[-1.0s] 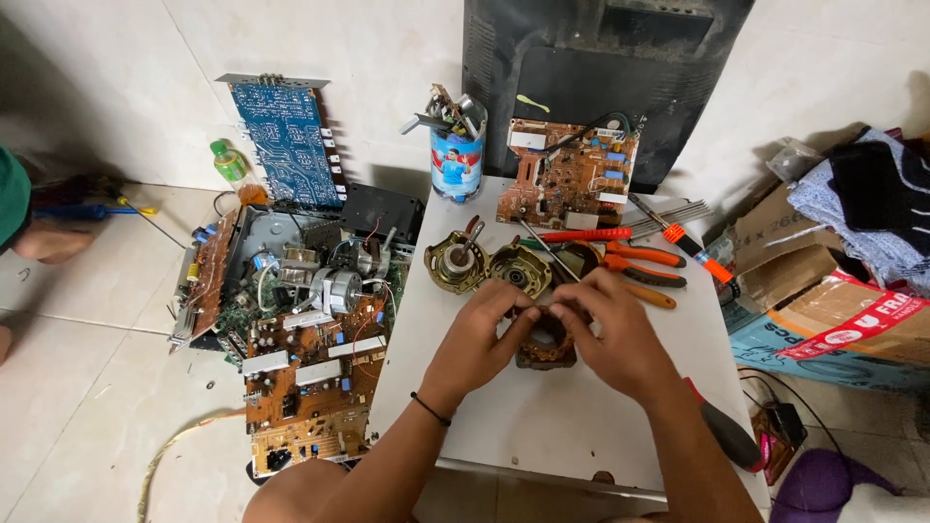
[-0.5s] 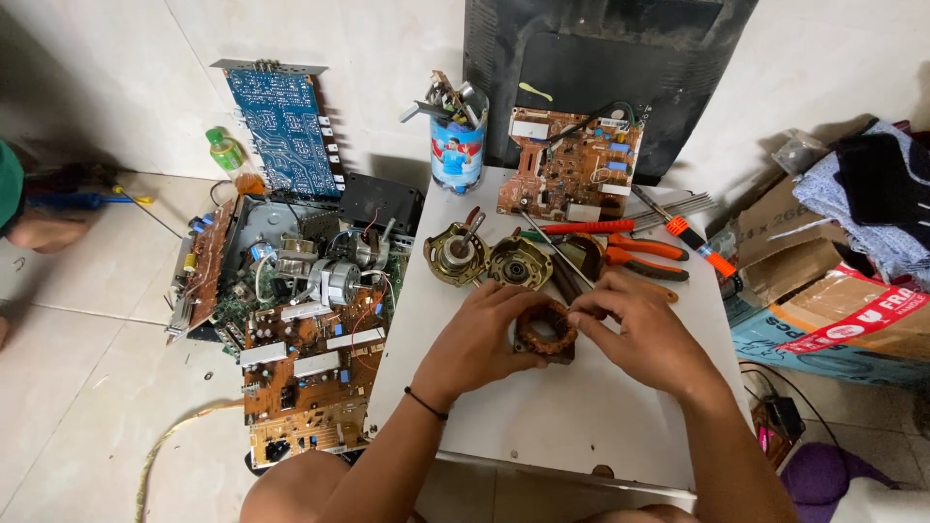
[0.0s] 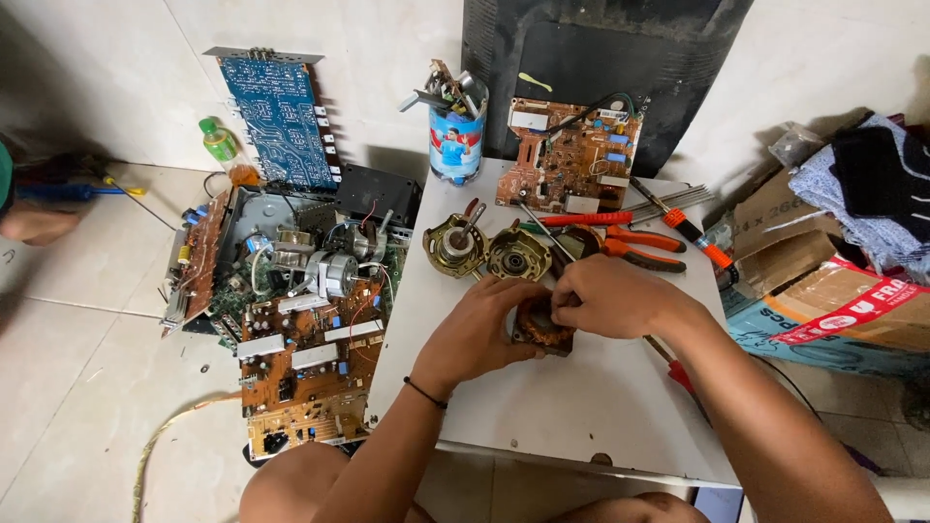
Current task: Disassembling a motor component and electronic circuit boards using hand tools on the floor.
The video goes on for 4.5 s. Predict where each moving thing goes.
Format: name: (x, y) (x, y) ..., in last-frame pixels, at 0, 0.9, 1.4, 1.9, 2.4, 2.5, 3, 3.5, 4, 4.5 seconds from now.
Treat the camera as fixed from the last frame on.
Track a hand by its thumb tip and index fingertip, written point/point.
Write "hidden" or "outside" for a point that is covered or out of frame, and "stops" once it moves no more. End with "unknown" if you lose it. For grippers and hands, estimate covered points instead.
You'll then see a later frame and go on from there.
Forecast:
motor stator with copper windings: (543, 325) (545, 322) (546, 319) (546, 319) (551, 318) (550, 316) (549, 311) (557, 308) stops
left hand: (542, 359)/(547, 289) (533, 358)/(542, 281) (532, 347)/(543, 271) (541, 347)/(526, 329) (540, 337)/(529, 332) (539, 335)/(530, 331) (543, 323)/(537, 316) (539, 317)/(538, 311) (533, 320)/(537, 310) (541, 326)/(546, 321)
right hand: (554, 307)/(565, 320) (552, 319)/(549, 319) (548, 317)/(551, 312) (553, 315)/(556, 319) (552, 306)/(553, 314) (555, 300)/(554, 306) (556, 302)/(559, 303) (557, 318)/(557, 316) (535, 351)/(537, 330) (536, 360)/(537, 335)

